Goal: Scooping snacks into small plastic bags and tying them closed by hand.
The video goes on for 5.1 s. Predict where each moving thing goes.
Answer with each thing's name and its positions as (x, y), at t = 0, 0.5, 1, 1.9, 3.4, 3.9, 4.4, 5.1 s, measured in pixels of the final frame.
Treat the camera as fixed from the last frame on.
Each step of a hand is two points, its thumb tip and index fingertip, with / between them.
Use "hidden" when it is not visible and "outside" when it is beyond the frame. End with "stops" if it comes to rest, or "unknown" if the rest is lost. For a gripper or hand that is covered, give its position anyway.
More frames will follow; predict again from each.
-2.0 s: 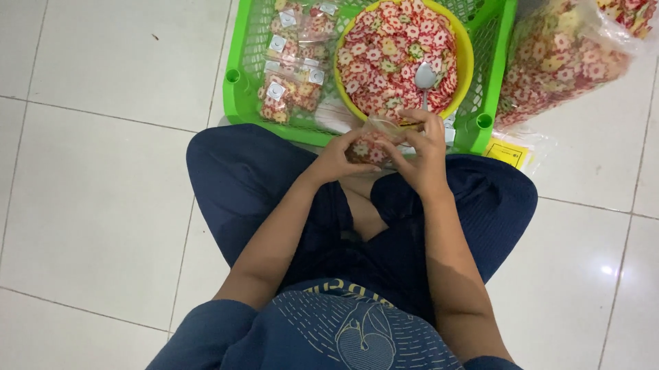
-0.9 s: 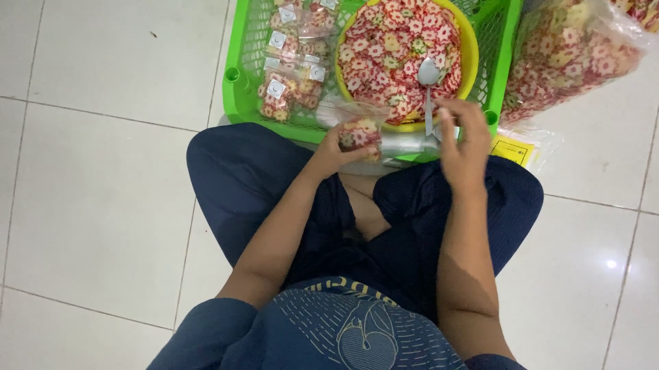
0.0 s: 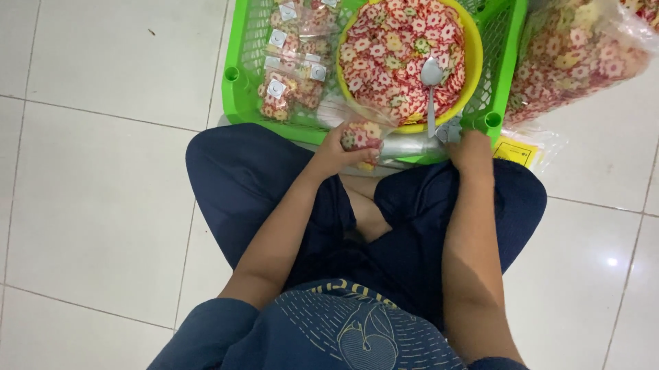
small clear snack bag: (364, 138) (362, 141) (370, 143) (373, 152) (364, 152) (367, 151) (364, 149) (358, 162)
small white paper label: hidden hidden (469, 122) (404, 143) (368, 149) (371, 156) (359, 159) (360, 175)
left hand: (380, 157)/(370, 128) (357, 145)/(354, 123) (358, 138)/(369, 127) (369, 140)/(382, 130) (353, 124)/(379, 130) (354, 129)/(375, 134) (354, 129)/(373, 134) (351, 169)/(387, 137)
right hand: (452, 145)/(460, 138) (469, 141)/(468, 141) (464, 130)/(459, 130) (403, 147)/(415, 147) (362, 156)/(378, 150) (370, 146)/(379, 152) (361, 154)/(361, 156) (365, 158)/(357, 164)

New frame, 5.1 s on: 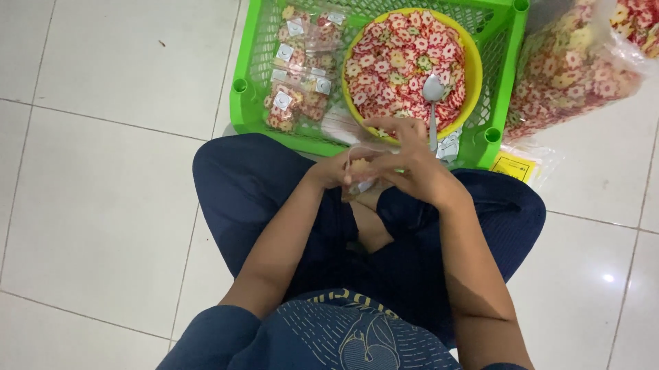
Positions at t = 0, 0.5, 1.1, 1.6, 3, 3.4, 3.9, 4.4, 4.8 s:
small clear snack bag: (362, 173) (366, 124) (369, 126) stops
metal spoon: (433, 105) (436, 102) (455, 92) (444, 100) (441, 101) (444, 106) (454, 97) (441, 102) (434, 107)
left hand: (356, 179)/(391, 149) (376, 132)/(365, 107) (385, 133)/(371, 110) stops
right hand: (370, 169)/(363, 174) (426, 134)/(453, 124) (484, 108)/(471, 100) (479, 111)/(459, 105) (472, 113)/(454, 108) (484, 123)/(464, 115) (485, 123)/(471, 108) (472, 117)/(457, 110) (480, 130)/(461, 120)

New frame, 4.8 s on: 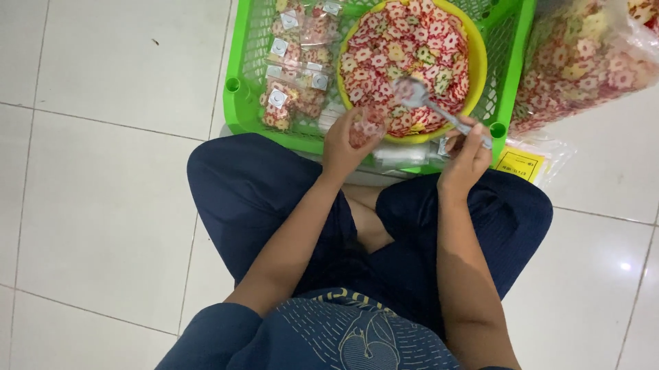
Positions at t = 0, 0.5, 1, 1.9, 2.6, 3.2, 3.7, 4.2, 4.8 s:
small clear snack bag: (367, 127) (367, 126) (367, 128) (367, 129) (362, 125) (343, 119) (352, 140) (367, 185) (378, 182)
metal spoon: (431, 105) (465, 92) (438, 99) (444, 99) (403, 127) (431, 102) (429, 105) (423, 101) (423, 101)
left hand: (382, 135)/(363, 109) (383, 136)/(362, 107) (383, 138)/(364, 109) (384, 139)/(363, 110) (384, 134)/(362, 104) (357, 126)/(331, 96) (376, 156)/(362, 125) (367, 198)/(375, 175) (379, 209)/(342, 167)
right hand: (480, 129)/(461, 118) (486, 123)/(479, 105) (471, 114)/(455, 106) (477, 114)/(459, 106) (440, 134)/(418, 136) (441, 121)/(443, 117) (425, 133)/(428, 121) (385, 178)/(398, 157) (387, 188)/(399, 178)

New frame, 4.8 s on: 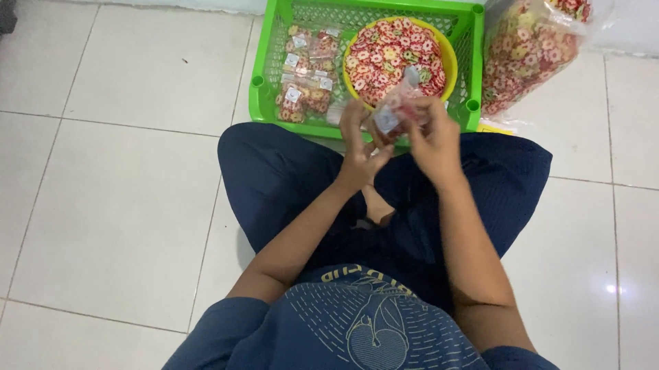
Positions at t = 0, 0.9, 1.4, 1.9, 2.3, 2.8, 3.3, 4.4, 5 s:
small clear snack bag: (392, 115) (389, 116) (366, 127) (360, 126) (369, 131) (374, 130) (373, 139) (336, 119) (349, 128)
small white paper label: (386, 120) (389, 124) (370, 138) (371, 137) (371, 137) (372, 136) (370, 146) hidden hidden
left hand: (393, 146)/(364, 108) (385, 132)/(348, 92) (383, 137)/(381, 125) (374, 129)/(374, 121) (382, 137)/(383, 130) (375, 127)/(382, 123) (367, 134)/(377, 134) (337, 113)/(340, 114) (345, 115)/(348, 119)
right hand: (400, 118)/(409, 104) (397, 112)/(406, 91) (384, 122)/(389, 102) (381, 123)/(381, 105) (396, 126)/(403, 121) (399, 128)/(412, 119) (388, 134)/(393, 112) (345, 126)/(346, 96) (357, 125)/(358, 112)

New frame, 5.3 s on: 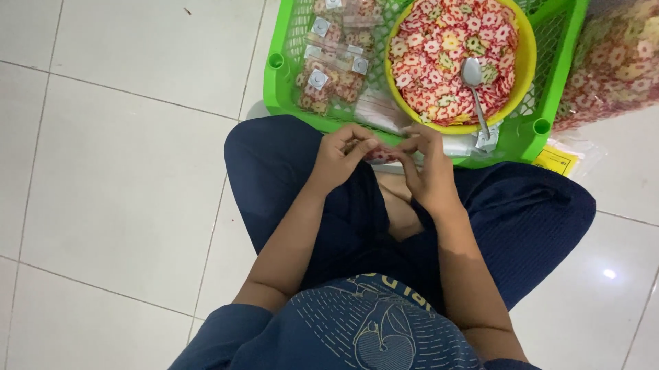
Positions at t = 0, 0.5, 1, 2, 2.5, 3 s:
small clear snack bag: (381, 155) (391, 160) (393, 159) (346, 92) (339, 91) (333, 89)
left hand: (374, 141)/(376, 142) (382, 147)/(373, 135) (392, 150)/(396, 133) (340, 78)/(342, 63) (329, 77)/(325, 48) (409, 142)/(412, 137)
right hand: (396, 152)/(409, 130) (408, 159)/(413, 132) (402, 154)/(416, 129) (343, 81)/(357, 84) (331, 110)/(345, 97) (423, 148)/(421, 129)

